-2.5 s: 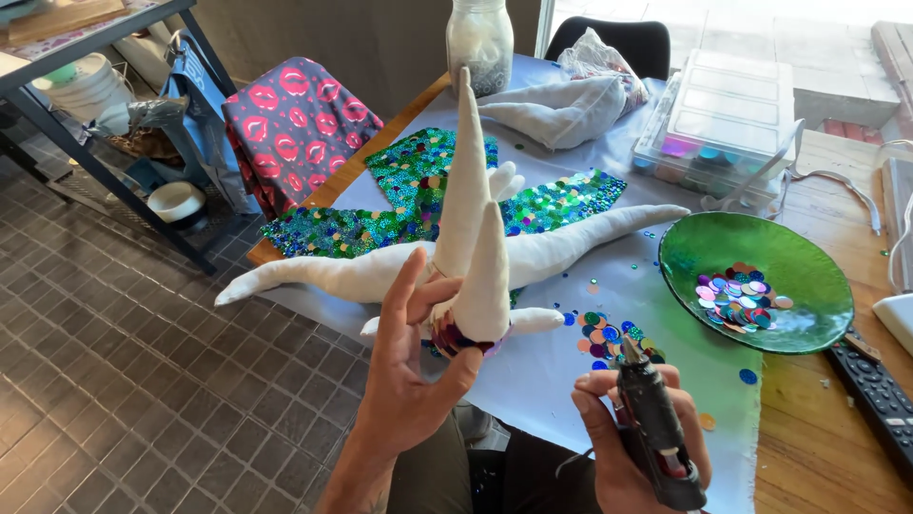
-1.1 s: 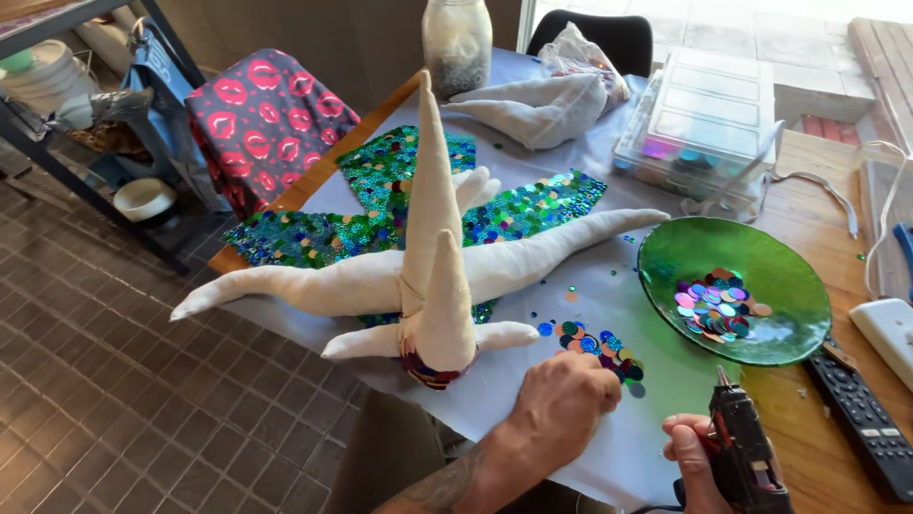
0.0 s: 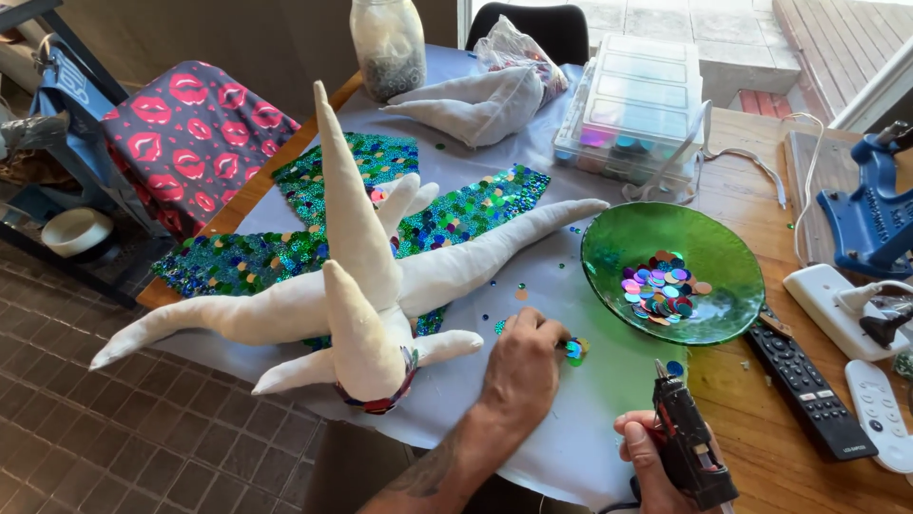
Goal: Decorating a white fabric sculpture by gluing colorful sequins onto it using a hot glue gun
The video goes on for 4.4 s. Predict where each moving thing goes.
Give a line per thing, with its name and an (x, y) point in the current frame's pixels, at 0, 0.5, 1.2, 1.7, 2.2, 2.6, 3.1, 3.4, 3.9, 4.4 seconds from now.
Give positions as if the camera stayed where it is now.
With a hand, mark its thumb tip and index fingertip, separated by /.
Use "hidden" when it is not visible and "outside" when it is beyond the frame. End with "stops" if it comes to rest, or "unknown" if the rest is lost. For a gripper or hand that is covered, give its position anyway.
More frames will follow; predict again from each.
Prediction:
black hot glue gun: (689, 440) (690, 439) (688, 442) (690, 445) (667, 428) (614, 476) (619, 432) (613, 445) (596, 471) outside
copper-gold sequin: hidden hidden hidden hidden hidden (537, 415) (529, 449) (517, 454) (497, 462) (424, 457)
left hand: (562, 350)/(565, 338) (573, 348)/(578, 333) (592, 343)/(596, 323) (592, 352)/(602, 343) (570, 366)/(571, 364) (541, 420)/(541, 415) (516, 439)/(529, 425) (522, 455)/(528, 457) (495, 468)/(496, 469) (417, 473)/(428, 459)
right hand: (635, 424)/(640, 418) (636, 422)/(638, 423) (636, 424)/(635, 424) (636, 424)/(637, 424) (617, 413)/(621, 414) (579, 463)/(579, 463) (551, 440)/(565, 433) (548, 449)/(568, 435) (529, 465)/(531, 477) outside

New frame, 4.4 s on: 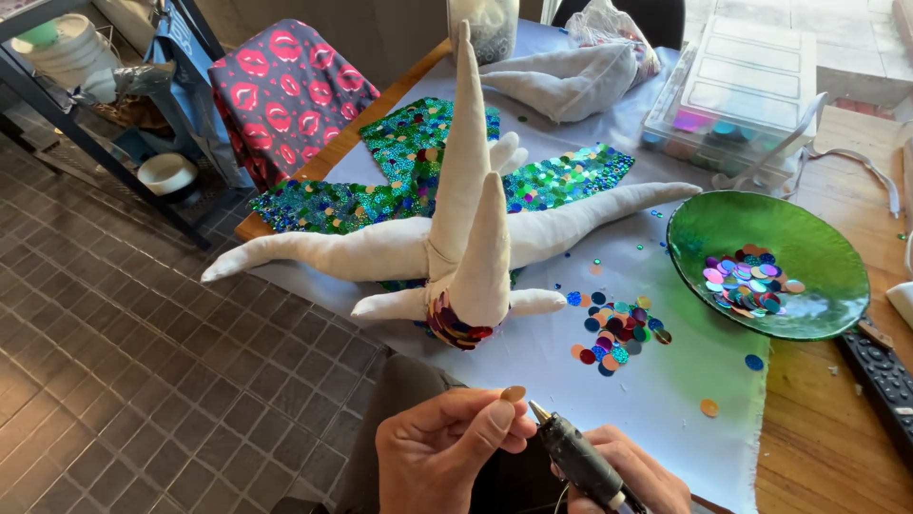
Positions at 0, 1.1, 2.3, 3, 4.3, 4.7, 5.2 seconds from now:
black hot glue gun: (585, 464) (606, 452) (583, 325) (566, 334) (666, 400) (693, 419) (749, 441)
copper-gold sequin: (514, 393) (515, 409) (508, 341) hidden hidden hidden hidden
left hand: (509, 405)/(516, 396) (509, 414)/(519, 414) (458, 388)/(452, 378) (494, 350)/(353, 235) (503, 339)/(383, 243) (501, 330)/(384, 248) (498, 331)/(382, 252)
right hand: (566, 478)/(560, 475) (569, 459)/(567, 457) (528, 339)/(534, 335) (512, 331)/(513, 318) (587, 362)/(607, 361) (616, 389)/(635, 391) (677, 428)/(700, 423)

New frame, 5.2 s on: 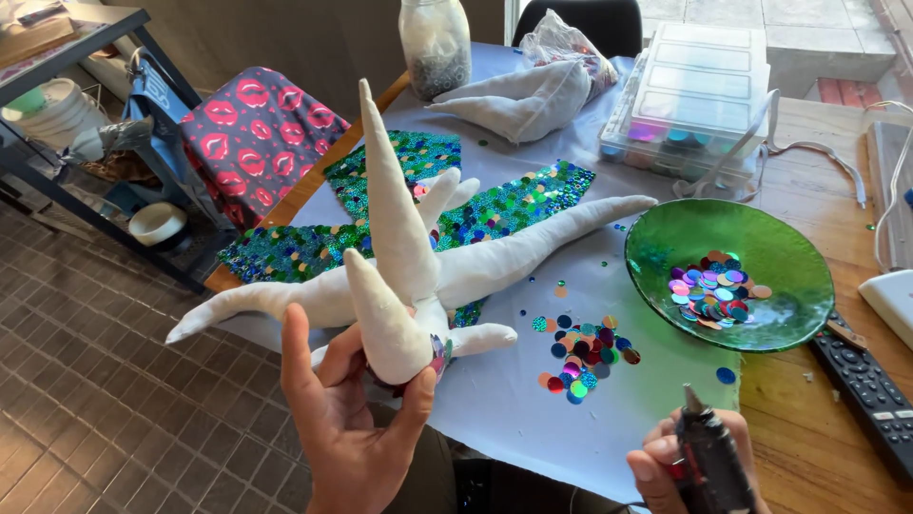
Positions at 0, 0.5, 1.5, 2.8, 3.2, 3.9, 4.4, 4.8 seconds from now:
black hot glue gun: (712, 464) (728, 464) (732, 451) (597, 476) (583, 479) (584, 476) (648, 461) (613, 504)
red sequin: (555, 384) (555, 384) (555, 384) (535, 419) (530, 428) (524, 424) (539, 500) hidden
left hand: (430, 378)/(296, 314) (438, 382)/(312, 311) (401, 452)/(393, 440) (534, 421)/(534, 382) (527, 439)/(526, 423) (520, 437)/(494, 412) (527, 480)/(477, 441) outside/(494, 460)
right hand: (640, 455)/(663, 448) (660, 454)/(684, 445) (671, 430)/(684, 430) (589, 471)/(583, 484) (581, 468)/(581, 500) (576, 471)/(581, 499) (575, 479)/(571, 466) (545, 496)/outside

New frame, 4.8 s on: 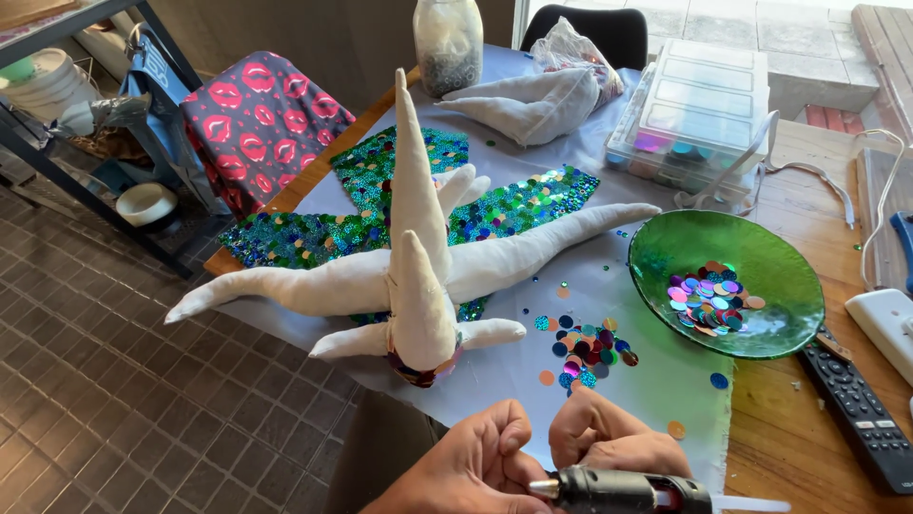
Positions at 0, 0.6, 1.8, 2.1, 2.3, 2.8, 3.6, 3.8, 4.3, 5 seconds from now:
black hot glue gun: (628, 493) (633, 447) (558, 366) (549, 375) (538, 377) (515, 331) (558, 339) (575, 363) (581, 359) (551, 378)
red sequin: hidden hidden (471, 382) (478, 387) (476, 388) (469, 365) (457, 330) (456, 326) (456, 326) hidden
left hand: (548, 506)/(506, 450) (521, 473)/(472, 452) (462, 387)/(455, 376) (464, 394)/(457, 383) (460, 392)/(453, 383) (471, 365)/(358, 325) (442, 347)/(331, 324) (439, 344)/(329, 320) (453, 342)/(334, 310) (443, 364)/(341, 307)
right hand: (563, 483)/(581, 507) (552, 436)/(563, 424) (501, 379)/(494, 360) (499, 384)/(491, 374) (499, 384)/(488, 378) (484, 333)/(484, 332) (509, 329)/(509, 326) (521, 352)/(512, 345) (536, 358)/(529, 352) (527, 371)/(512, 373)

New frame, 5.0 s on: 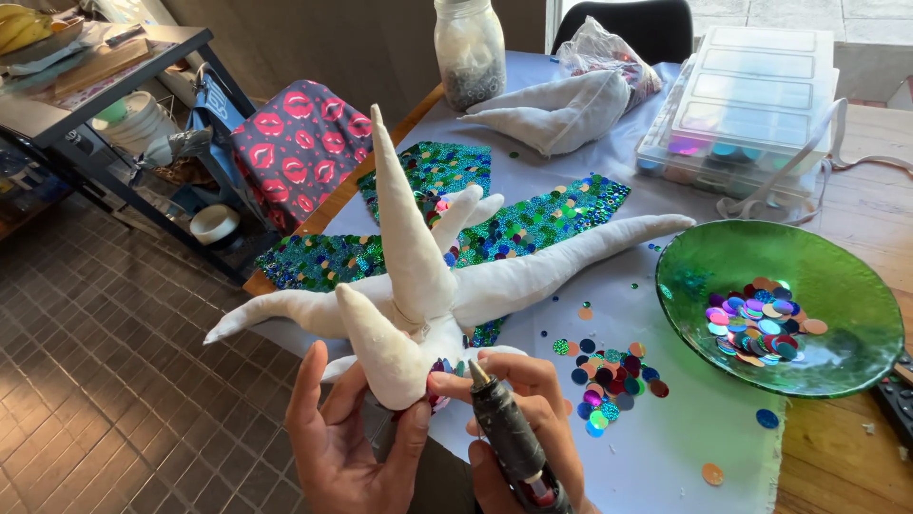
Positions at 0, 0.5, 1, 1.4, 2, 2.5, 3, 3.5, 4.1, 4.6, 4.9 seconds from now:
black hot glue gun: (515, 443) (576, 445) (824, 479) (789, 472) (760, 468) (755, 469) (745, 475) (675, 485) (672, 483) (731, 482) (703, 479)
green glitter sequin: hidden hidden (615, 410) (615, 410) (615, 410) (616, 408) (618, 405) (620, 402) (615, 400) (618, 437) hidden
left hand: (424, 410)/(319, 353) (427, 419)/(309, 353) (580, 442)/(577, 414) (598, 406)/(594, 395) (615, 425)/(616, 404) (629, 417)/(623, 389) (635, 392)/(636, 384) (614, 402)/(608, 385) (617, 412)/(588, 393) (602, 431)/(566, 403) (620, 505)/(569, 449)
right hand: (485, 436)/(475, 434) (532, 447)/(522, 438) (744, 465)/(746, 448) (721, 459)/(723, 445) (702, 457)/(699, 451) (694, 457)/(693, 450) (688, 464)/(684, 461) (649, 494)/(643, 498) (656, 496)/(658, 510) (670, 461)/(670, 462) (634, 468)/(632, 463)

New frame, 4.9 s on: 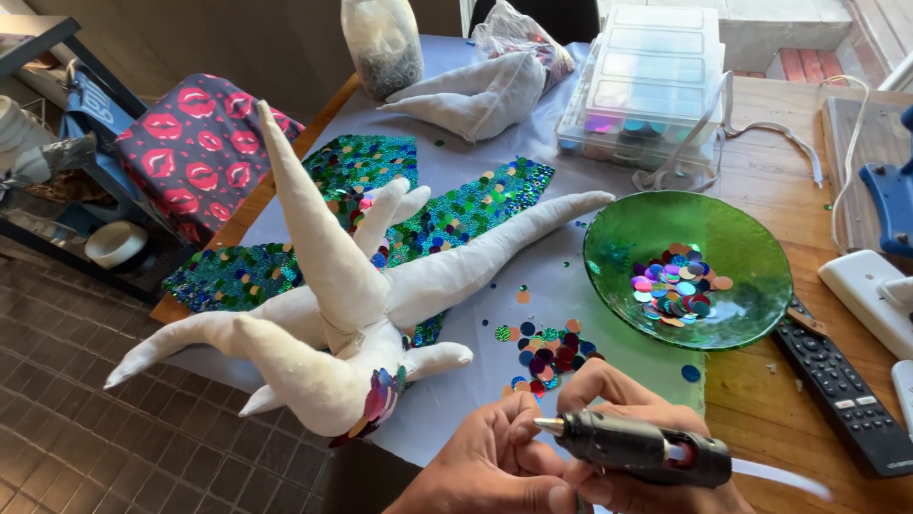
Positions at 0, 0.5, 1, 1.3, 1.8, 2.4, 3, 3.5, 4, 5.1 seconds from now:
black hot glue gun: (642, 447) (652, 459) (503, 340) (421, 321) (401, 335) (455, 344) (454, 423) (475, 402) (449, 405) (457, 425)
left hand: (569, 489)/(517, 440) (548, 504)/(509, 448) (400, 448)/(434, 461) (374, 428)/(210, 386) (400, 383)/(250, 358) (381, 395)/(305, 362) (341, 416)/(318, 381) (341, 431)/(308, 377) (364, 432)/(311, 378) (316, 459)/(263, 415)
right hand: (579, 448)/(578, 443) (587, 503)/(582, 492) (450, 371)/(462, 354) (393, 353)/(386, 329) (386, 363)/(366, 333) (397, 358)/(412, 338) (424, 411)/(402, 381) (427, 392)/(431, 374) (374, 410)/(405, 383) (379, 412)/(411, 396)

